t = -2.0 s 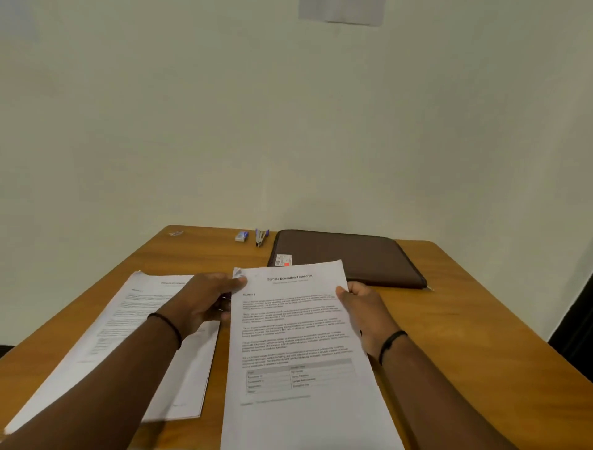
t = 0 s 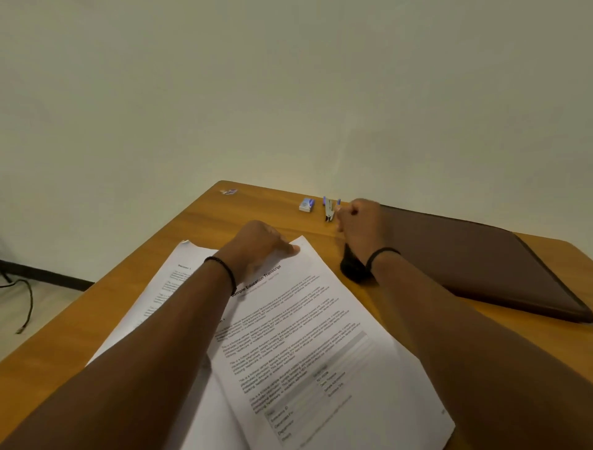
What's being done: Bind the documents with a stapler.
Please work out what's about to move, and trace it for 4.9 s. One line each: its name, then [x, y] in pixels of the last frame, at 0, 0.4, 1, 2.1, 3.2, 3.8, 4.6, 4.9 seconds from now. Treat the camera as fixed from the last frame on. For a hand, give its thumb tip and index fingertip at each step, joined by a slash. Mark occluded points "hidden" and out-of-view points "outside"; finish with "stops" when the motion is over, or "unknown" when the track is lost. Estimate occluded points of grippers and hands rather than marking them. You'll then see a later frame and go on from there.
printed transcript document: [320, 357] [311, 347] [373, 397] outside outside outside [410, 438] [420, 446]
small silver and blue stapler: [330, 209] [327, 204] [416, 229] [473, 337] [466, 339] [469, 342] [479, 335] [487, 352]
left hand: [300, 246]/[287, 250] [294, 247]/[286, 252] [385, 273]/[370, 276] [431, 324]/[432, 331] [430, 317]/[427, 330] [459, 323]/[425, 329] [441, 323]/[429, 325] [444, 312]/[428, 317]
right hand: [342, 206]/[340, 224] [329, 207]/[335, 209] [425, 240]/[407, 241] [482, 326]/[461, 340] [472, 332]/[462, 352] [470, 330]/[462, 352] [454, 337]/[475, 349] [553, 309]/[528, 332]

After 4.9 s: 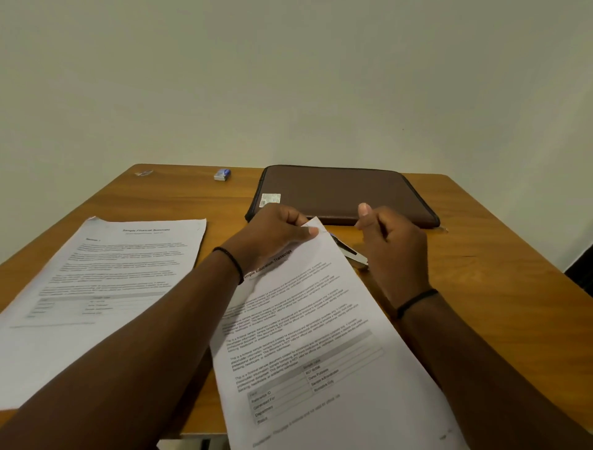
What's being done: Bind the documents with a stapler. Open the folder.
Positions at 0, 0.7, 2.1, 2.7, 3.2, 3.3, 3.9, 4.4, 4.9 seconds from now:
printed transcript document: [315, 339] [268, 223] [146, 181] [161, 216] [149, 262] [140, 260] stops
stack of printed papers: [107, 292] [107, 292] [84, 36] [148, 217] hidden hidden hidden hidden hidden
small silver and blue stapler: [350, 253] [350, 253] [350, 253] [350, 253] [350, 253] [326, 246] [314, 201] [251, 184] [256, 174]
brown and black zip folder: [341, 195] [341, 195] [341, 195] [341, 195] [341, 195] [341, 195] [353, 195] [370, 202] [370, 202]
left hand: [312, 230]/[305, 238] [169, 164]/[168, 180] [28, 144]/[48, 128] [93, 207]/[92, 203] [170, 227]/[141, 204] [212, 230]/[188, 208] [290, 204]/[274, 198] [218, 180]/[216, 175] [233, 181]/[228, 173]
right hand: [365, 205]/[363, 229] [287, 139]/[285, 144] [135, 163]/[148, 150] [154, 221]/[180, 202] [291, 240]/[296, 226] [316, 247]/[329, 220] [311, 207]/[313, 195] [253, 183]/[255, 185] [258, 183]/[260, 181]

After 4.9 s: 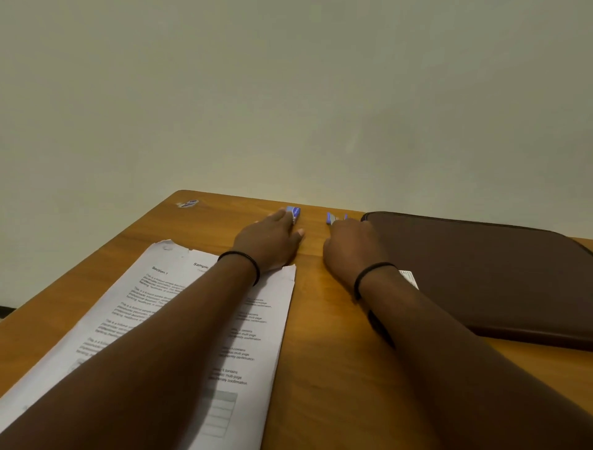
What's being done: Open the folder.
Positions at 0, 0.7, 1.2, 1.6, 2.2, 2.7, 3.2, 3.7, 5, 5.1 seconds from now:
brown and black zip folder: [482, 274] [482, 274] [511, 282] [520, 321] [574, 399] [520, 384] [504, 370] [500, 318] [493, 342] [479, 350]
left hand: [302, 228]/[293, 214] [311, 234]/[311, 211] [312, 215]/[306, 194] [342, 249]/[337, 242] [344, 353]/[355, 362] [373, 360]/[360, 376] [443, 335]/[384, 357] [520, 266]/[428, 277] outside/[559, 413] outside/[573, 424]
right hand: [336, 234]/[337, 230] [332, 232]/[342, 211] [407, 242]/[436, 230] [365, 308]/[435, 265] [431, 444]/outside outside outside outside outside outside

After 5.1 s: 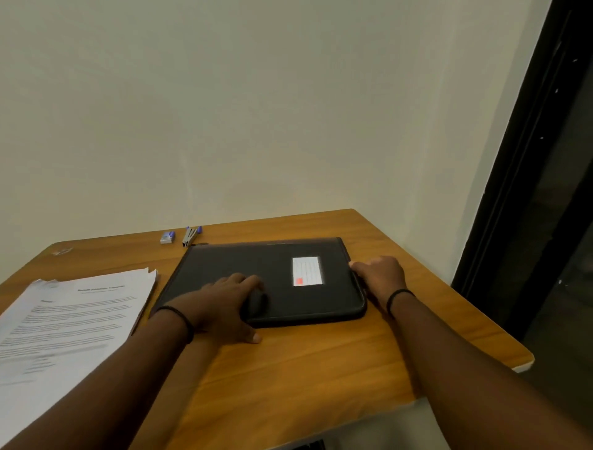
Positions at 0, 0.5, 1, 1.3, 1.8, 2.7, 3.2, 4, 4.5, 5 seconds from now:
brown and black zip folder: [264, 278] [259, 283] [260, 281] [265, 279] [262, 272] [255, 268] [271, 264] [285, 260] [292, 256] [306, 266]
left hand: [255, 335]/[266, 284] [314, 326]/[309, 282] [317, 318]/[312, 279] [316, 313]/[315, 278] [330, 292]/[315, 268] [245, 295]/[241, 278] [246, 320]/[257, 285] [252, 291]/[258, 274] [268, 272]/[268, 276] [228, 266]/[238, 272]
right hand: [353, 260]/[362, 276] [350, 251]/[342, 248] [358, 250]/[350, 255] [371, 254]/[363, 260] [382, 283]/[375, 289] [308, 292]/[300, 299] [311, 291]/[308, 296] [325, 289]/[321, 291] [315, 304]/[314, 305] [281, 308]/[281, 320]

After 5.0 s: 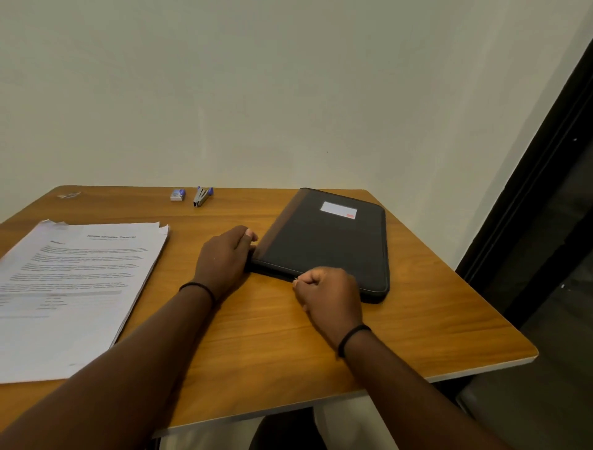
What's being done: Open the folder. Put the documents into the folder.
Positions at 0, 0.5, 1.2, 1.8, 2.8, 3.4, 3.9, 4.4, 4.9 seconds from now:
printed transcript document: [69, 288] [69, 288] [69, 288] [69, 288] [69, 288] [107, 288] [76, 289] outside outside
stack of printed papers: [163, 233] [163, 233] [163, 233] [163, 233] [163, 233] [163, 233] [54, 299] outside outside
brown and black zip folder: [326, 239] [336, 244] [325, 249] [300, 249] [294, 247] [235, 249] [180, 254] [162, 267] [233, 277]
left hand: [247, 230]/[255, 238] [247, 241]/[258, 251] [265, 277]/[280, 268] [256, 268]/[249, 274] [178, 257]/[177, 247] [46, 281]/outside outside outside outside
right hand: [297, 277]/[297, 289] [271, 263]/[276, 295] [360, 256]/[382, 242] [332, 259]/[349, 255] [359, 213]/[351, 217] [202, 195]/[229, 144] [53, 242]/outside [23, 347]/outside outside/[16, 221]

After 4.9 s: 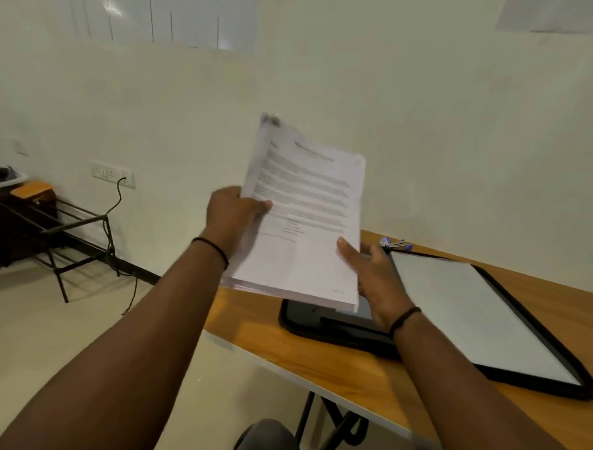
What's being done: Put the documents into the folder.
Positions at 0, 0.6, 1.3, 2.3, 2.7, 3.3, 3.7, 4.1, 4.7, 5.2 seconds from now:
printed transcript document: [298, 218] [346, 285] [388, 307] [391, 312] [425, 273] [449, 313] [403, 312] [404, 315] [389, 320] [380, 319]
stack of printed papers: [292, 260] hidden hidden hidden [386, 271] stops
brown and black zip folder: [412, 306] [412, 306] [412, 306] [412, 306] [412, 306] [412, 306] [412, 306] [412, 306] [465, 342] [462, 339]
left hand: [272, 206]/[263, 204] [325, 250]/[307, 256] [378, 285]/[343, 274] [378, 288]/[354, 285] [394, 255]/[375, 262] [410, 266]/[399, 290] [374, 276]/[348, 274] [383, 285]/[357, 273] [458, 301]/[432, 278] [470, 293]/[444, 278]
right hand: [338, 243]/[347, 243] [417, 274]/[421, 282] [486, 327]/[492, 314] [446, 296]/[446, 293] [487, 260]/[488, 257] [496, 321]/[493, 318] [515, 324]/[513, 322] [528, 330]/[540, 323] [498, 315]/[504, 301] [496, 316]/[504, 301]

